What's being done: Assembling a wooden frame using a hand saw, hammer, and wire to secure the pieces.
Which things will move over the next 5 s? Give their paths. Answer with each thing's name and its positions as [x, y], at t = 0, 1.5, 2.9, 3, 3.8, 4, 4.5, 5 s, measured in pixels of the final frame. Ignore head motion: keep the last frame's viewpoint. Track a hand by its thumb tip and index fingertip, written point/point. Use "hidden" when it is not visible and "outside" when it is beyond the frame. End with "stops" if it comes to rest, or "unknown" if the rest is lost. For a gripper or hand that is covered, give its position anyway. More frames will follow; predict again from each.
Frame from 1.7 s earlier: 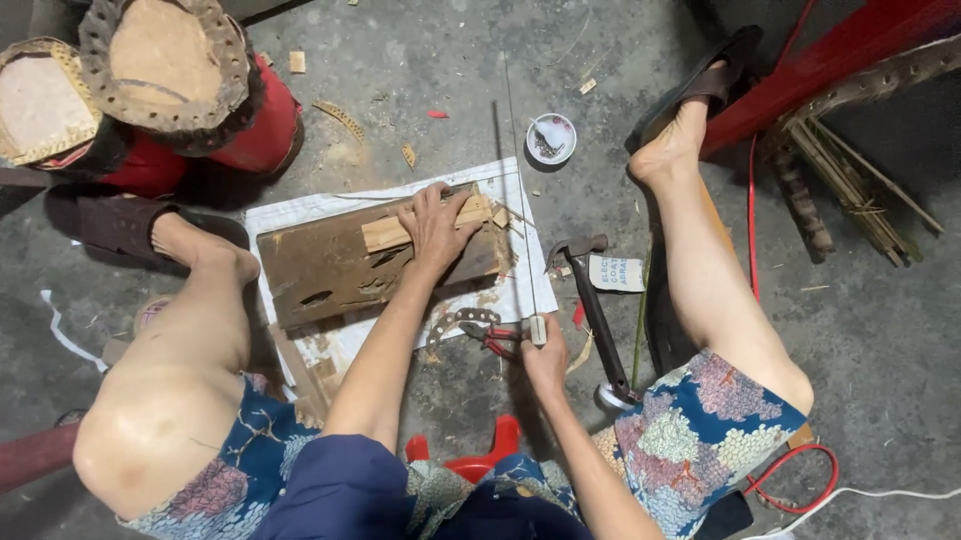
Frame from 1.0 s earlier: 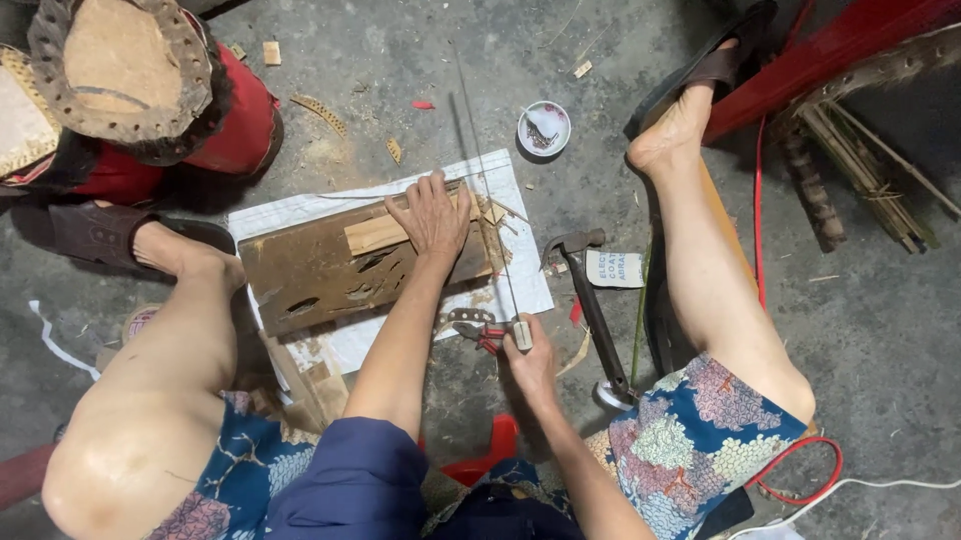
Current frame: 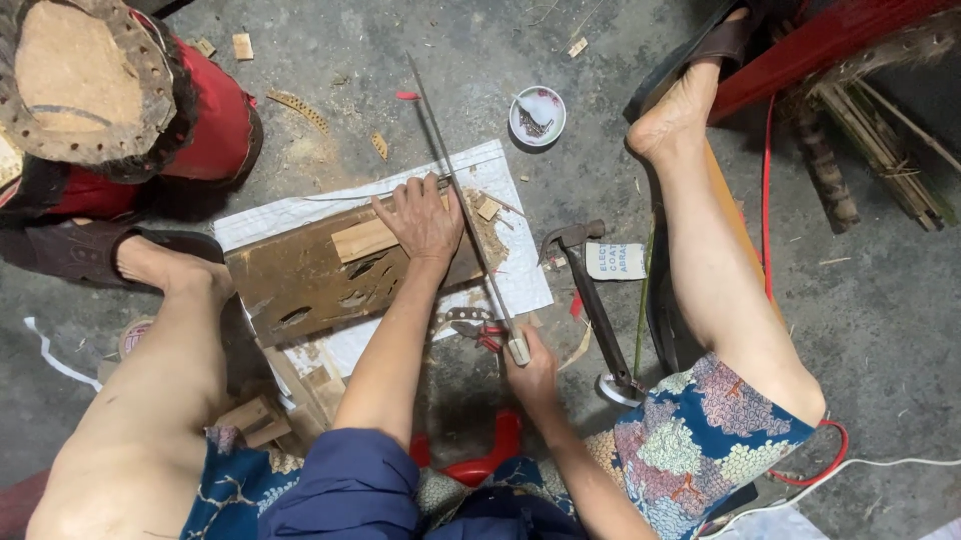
hand saw with pale handle: [467, 208] [458, 185] [465, 205] [456, 178] [457, 188] [472, 229] [460, 194] [457, 180]
right hand: [501, 350]/[507, 338] [489, 327]/[495, 313] [494, 345]/[501, 332] [492, 323]/[497, 306] [491, 323]/[490, 315] [503, 358]/[498, 352] [493, 333]/[499, 318] [491, 329]/[496, 315]

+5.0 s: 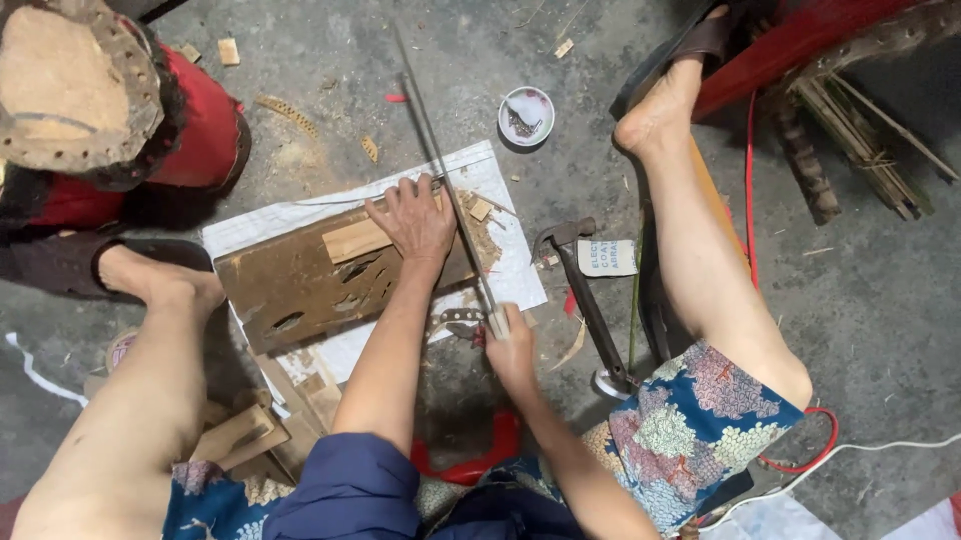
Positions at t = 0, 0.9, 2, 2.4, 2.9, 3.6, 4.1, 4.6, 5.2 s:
hand saw with pale handle: [447, 180] [460, 215] [461, 219] [463, 220] [454, 196] [448, 182] [450, 189] [462, 218] [450, 188]
right hand: [486, 327]/[491, 313] [491, 357]/[496, 344] [500, 362]/[505, 344] [500, 366]/[504, 347] [490, 344]/[497, 325] [489, 330]/[497, 311] [489, 335]/[498, 316] [494, 366]/[500, 350] [484, 322]/[490, 306]

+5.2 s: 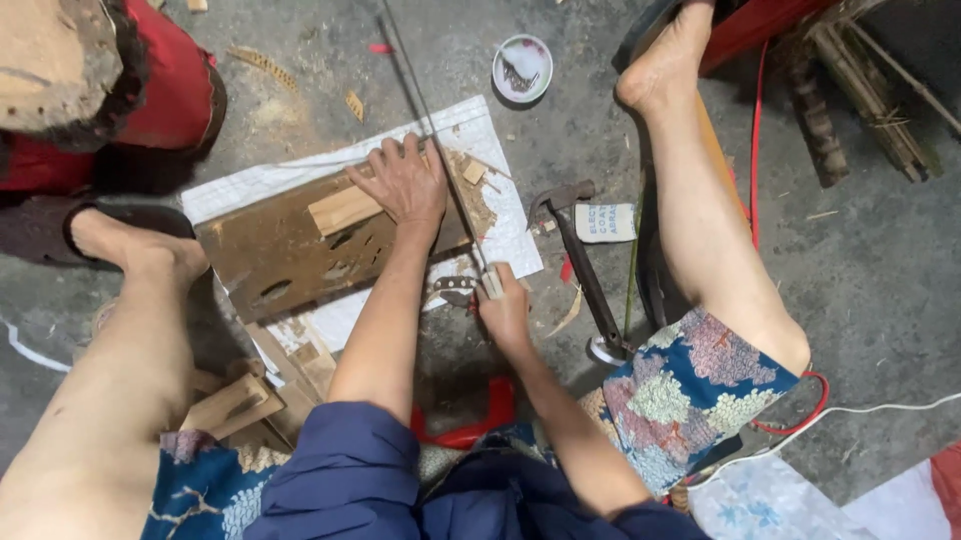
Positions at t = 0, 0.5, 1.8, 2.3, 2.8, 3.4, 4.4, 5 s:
hand saw with pale handle: [438, 147] [444, 161] [453, 177] [440, 143] [442, 134] [495, 158] [475, 177] [451, 180]
left hand: [426, 141]/[413, 149] [428, 142]/[414, 150] [424, 141]/[415, 154] [421, 140]/[415, 149] [419, 140]/[415, 151] [446, 157]/[421, 139] [425, 142]/[418, 140] [423, 142]/[415, 145]
right hand: [476, 289]/[482, 272] [485, 312]/[493, 294] [487, 324]/[492, 310] [480, 292]/[485, 280] [482, 285]/[489, 268] [505, 325]/[515, 305] [493, 323]/[501, 311] [491, 326]/[497, 306]

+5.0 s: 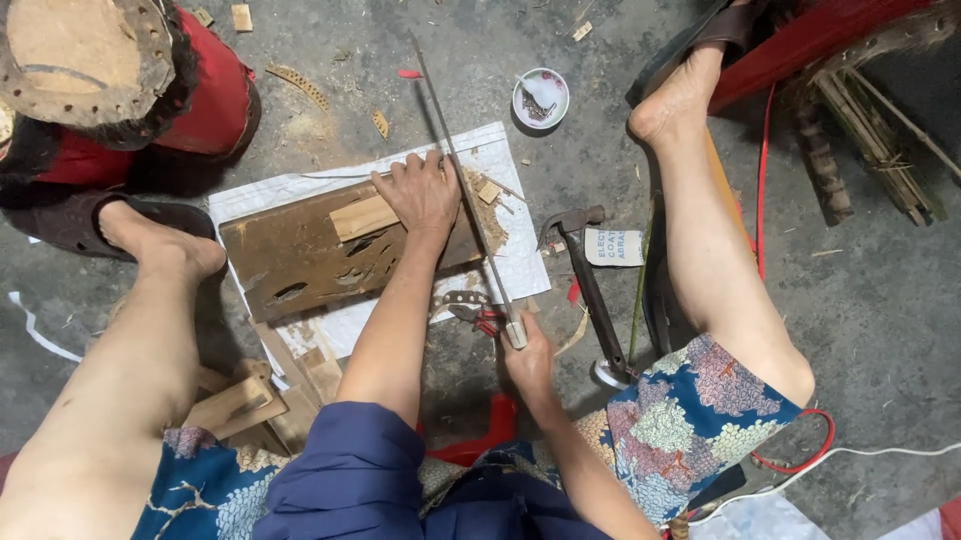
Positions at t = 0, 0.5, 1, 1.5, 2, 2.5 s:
hand saw with pale handle: [467, 195] [457, 165] [458, 162] [468, 184] [464, 179] [457, 156]
right hand: [497, 339]/[504, 320] [489, 311]/[494, 295] [486, 311]/[494, 292] [492, 335]/[501, 319] [487, 328]/[496, 312] [483, 302]/[491, 285]

